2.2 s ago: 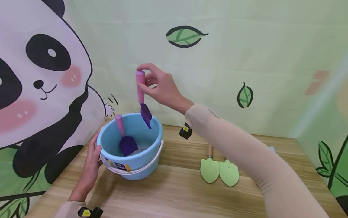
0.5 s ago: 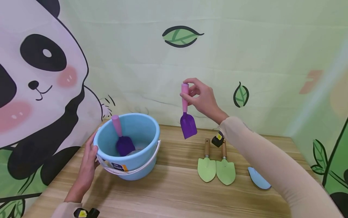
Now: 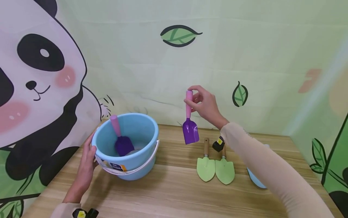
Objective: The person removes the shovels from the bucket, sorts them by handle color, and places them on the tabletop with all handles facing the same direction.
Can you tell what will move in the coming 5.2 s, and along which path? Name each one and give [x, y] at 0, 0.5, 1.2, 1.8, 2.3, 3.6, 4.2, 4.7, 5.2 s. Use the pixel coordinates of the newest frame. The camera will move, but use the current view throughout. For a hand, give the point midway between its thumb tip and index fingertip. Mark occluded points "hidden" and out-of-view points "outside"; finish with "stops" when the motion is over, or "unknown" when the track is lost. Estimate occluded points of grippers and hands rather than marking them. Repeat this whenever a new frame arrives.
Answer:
purple shovel with pink handle: [189, 119] [189, 125] [186, 136] [186, 145] [185, 149] [185, 153] stops
right hand: [183, 97] [185, 103] [183, 114] [183, 123] [183, 127] [183, 132] stops

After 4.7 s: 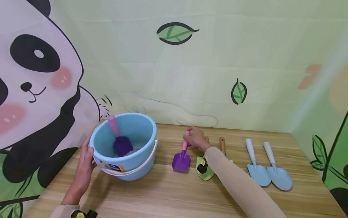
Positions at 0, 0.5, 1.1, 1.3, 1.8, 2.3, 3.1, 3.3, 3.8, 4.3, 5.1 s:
right hand: [182, 132] [182, 132] [184, 129] [185, 127] [181, 119] [176, 112] [166, 100] [164, 100] [157, 101] [149, 102] [131, 104]

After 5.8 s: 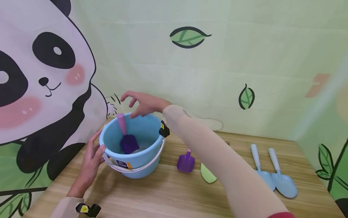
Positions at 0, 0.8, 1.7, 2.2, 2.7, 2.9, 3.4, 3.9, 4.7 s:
purple shovel with pink handle: [126, 136] [126, 136] [126, 135] [126, 135] [127, 134] [128, 131] [127, 127] [131, 117] [152, 100]
right hand: [127, 110] [120, 119] [122, 122] [122, 122] [124, 118] [124, 115] [123, 108] [131, 97] [155, 81]

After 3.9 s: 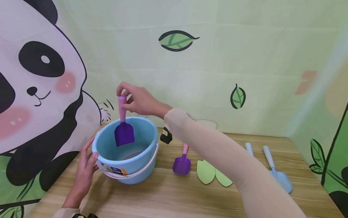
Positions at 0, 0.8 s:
purple shovel with pink handle: [123, 122] [144, 104]
right hand: [122, 102] [146, 85]

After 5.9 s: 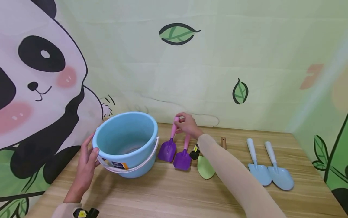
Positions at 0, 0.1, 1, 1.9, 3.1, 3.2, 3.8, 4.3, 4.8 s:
left hand: [100, 138] [100, 138] [101, 137] [100, 138] [100, 137] [100, 137] [96, 129] [113, 110] [154, 119]
right hand: [173, 119] [173, 119] [173, 124] [173, 125] [176, 123] [177, 122] [180, 121] [187, 124] [202, 130]

